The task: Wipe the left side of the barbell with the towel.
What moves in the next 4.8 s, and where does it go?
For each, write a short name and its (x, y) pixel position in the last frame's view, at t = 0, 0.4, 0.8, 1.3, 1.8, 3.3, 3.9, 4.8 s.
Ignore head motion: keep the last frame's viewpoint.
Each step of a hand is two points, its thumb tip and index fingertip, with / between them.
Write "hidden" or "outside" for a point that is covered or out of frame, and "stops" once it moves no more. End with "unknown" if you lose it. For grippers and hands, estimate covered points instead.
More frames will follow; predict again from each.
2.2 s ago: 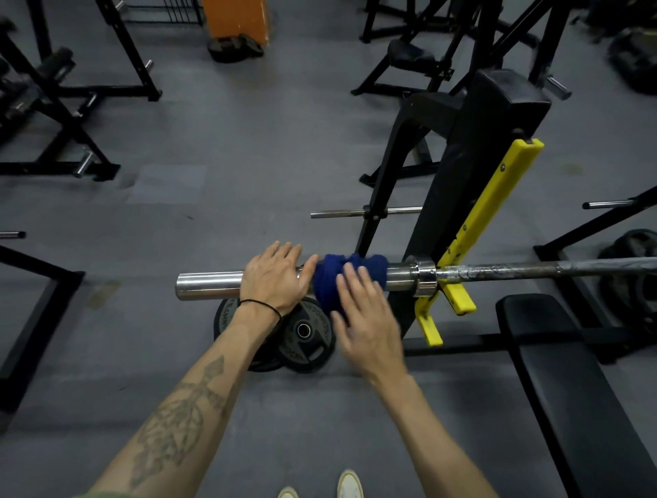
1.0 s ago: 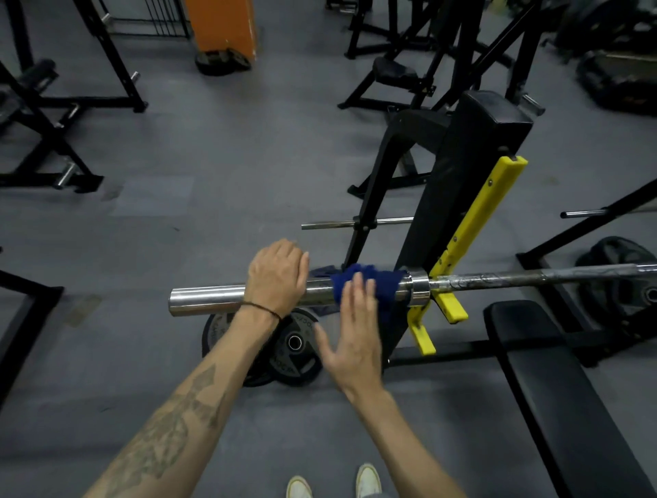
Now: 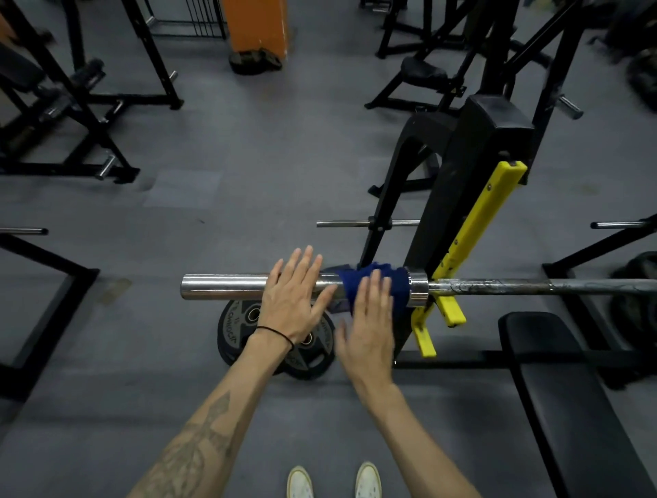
blue towel: (375, 285) (367, 282) (357, 285) (376, 284) (360, 286) (369, 284) stops
left hand: (331, 282)/(317, 260) (334, 283)/(318, 253) (336, 273)/(317, 246) (344, 257)/(321, 238) (319, 293)/(308, 259) (322, 258)/(303, 234) (320, 241)/(305, 222) (302, 291)/(289, 262)
right hand: (345, 320)/(370, 278) (330, 334)/(350, 289) (343, 329)/(356, 285) (340, 329)/(367, 284) (362, 322)/(376, 279) (329, 327)/(359, 287) (332, 315)/(367, 280) (348, 304)/(385, 266)

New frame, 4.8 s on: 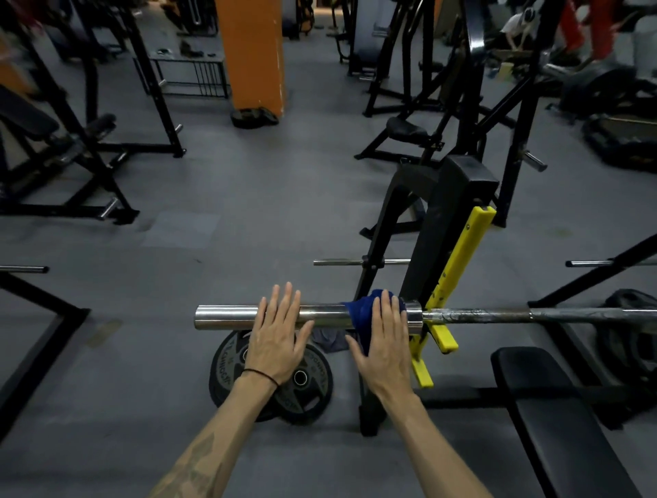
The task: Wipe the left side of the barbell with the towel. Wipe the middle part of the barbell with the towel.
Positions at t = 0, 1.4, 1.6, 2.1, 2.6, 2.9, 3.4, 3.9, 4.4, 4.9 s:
blue towel: (372, 312) (440, 315) (470, 312) (518, 304) (463, 316) (488, 323) (462, 323) (499, 316) (472, 326) (472, 321)
left hand: (308, 320)/(295, 294) (393, 313)/(374, 284) (413, 308)/(394, 280) (434, 307)/(410, 275) (405, 306)/(385, 285) (404, 307)/(386, 288) (417, 305)/(393, 289) (424, 300)/(396, 289) (427, 302)/(396, 287) (431, 301)/(399, 288)
right hand: (350, 333)/(383, 297) (478, 300)/(464, 285) (515, 294)/(497, 283) (560, 266)/(544, 253) (422, 333)/(424, 308) (470, 347)/(471, 320) (442, 348)/(441, 317) (469, 332)/(470, 305) (432, 351)/(429, 320) (465, 347)/(458, 322)

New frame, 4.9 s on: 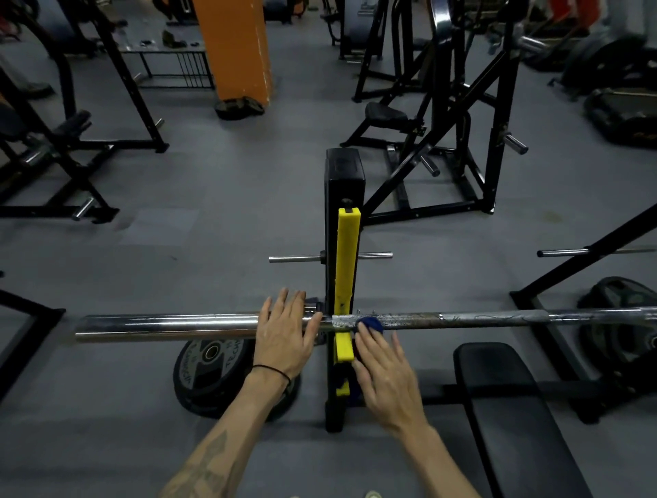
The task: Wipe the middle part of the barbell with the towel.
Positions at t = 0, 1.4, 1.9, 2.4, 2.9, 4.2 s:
blue towel: (369, 329) (349, 342) (349, 336) (343, 333) (364, 345) (356, 337)
right hand: (355, 358)/(357, 329) (337, 328)/(345, 321) (328, 321)/(345, 315) (320, 329)/(346, 313) (352, 341)/(374, 325) (337, 326)/(366, 320)

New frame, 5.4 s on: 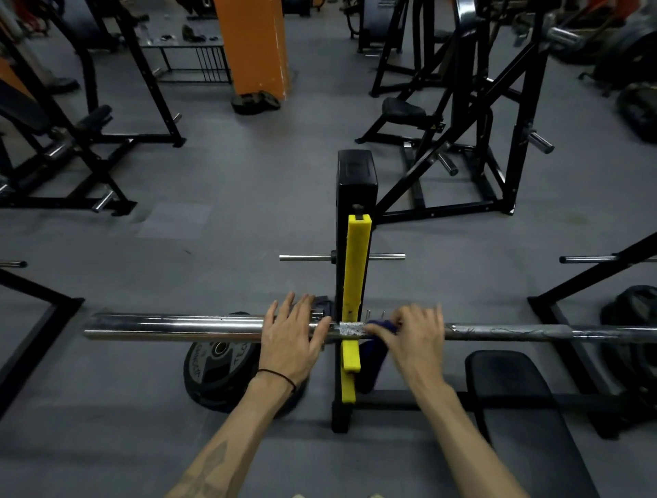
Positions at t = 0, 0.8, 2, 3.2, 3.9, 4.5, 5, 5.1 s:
blue towel: (376, 347) (370, 349) (395, 346) (407, 341) (385, 335) (442, 347) (413, 345) (396, 343)
right hand: (365, 324)/(392, 329) (376, 336)/(379, 315) (394, 336)/(411, 312) (395, 333)/(428, 311) (372, 355)/(388, 316) (376, 333)/(404, 308) (350, 352)/(364, 316) (390, 346)/(402, 313)

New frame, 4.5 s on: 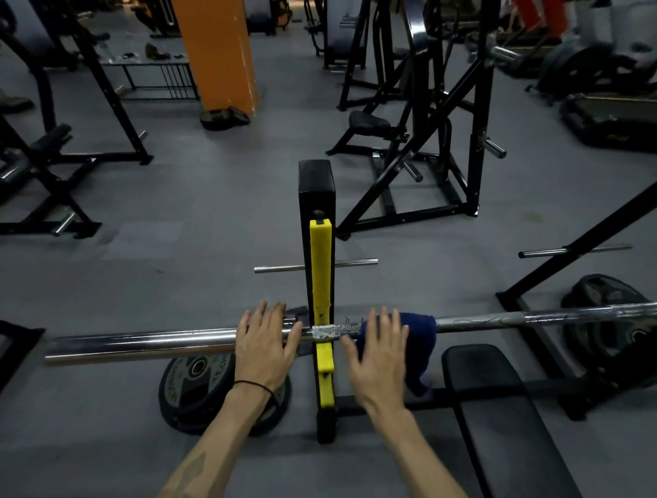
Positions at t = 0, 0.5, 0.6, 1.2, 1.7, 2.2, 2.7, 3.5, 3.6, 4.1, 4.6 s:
blue towel: (409, 341) (381, 342) (366, 342) (401, 335) (399, 333) (395, 346) (392, 344) (396, 343) (386, 341) (382, 338) (383, 336)
right hand: (345, 333)/(372, 308) (322, 354)/(335, 318) (360, 345)/(370, 313) (371, 327)/(397, 306) (334, 331)/(358, 313) (328, 343)/(339, 318) (344, 334)/(346, 322) (339, 334)/(337, 322) (363, 335)/(361, 321) (382, 329)/(386, 322) (383, 324)/(389, 323)

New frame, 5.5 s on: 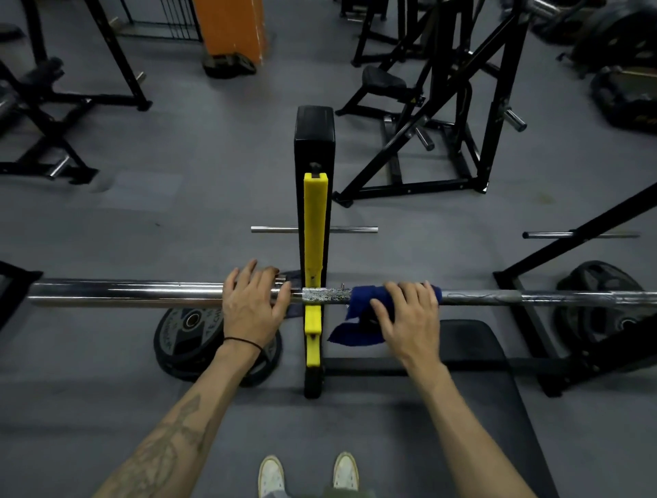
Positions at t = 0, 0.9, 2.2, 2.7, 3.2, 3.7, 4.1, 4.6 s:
blue towel: (378, 310) (391, 302) (389, 303) (401, 309) (413, 308) (429, 308) stops
left hand: (283, 282)/(273, 277) (280, 281)/(271, 275) (291, 304)/(273, 276) (295, 302)/(271, 274) (334, 317)/(321, 290) (359, 311)/(344, 283) (366, 312)/(351, 284) (371, 297)/(356, 268)
right hand: (381, 297)/(392, 292) (355, 298)/(358, 286) (358, 292)/(361, 288) (359, 291)/(363, 285) (362, 297)/(364, 285) (372, 294)/(376, 286) (400, 295)/(406, 288) (416, 302)/(426, 285)

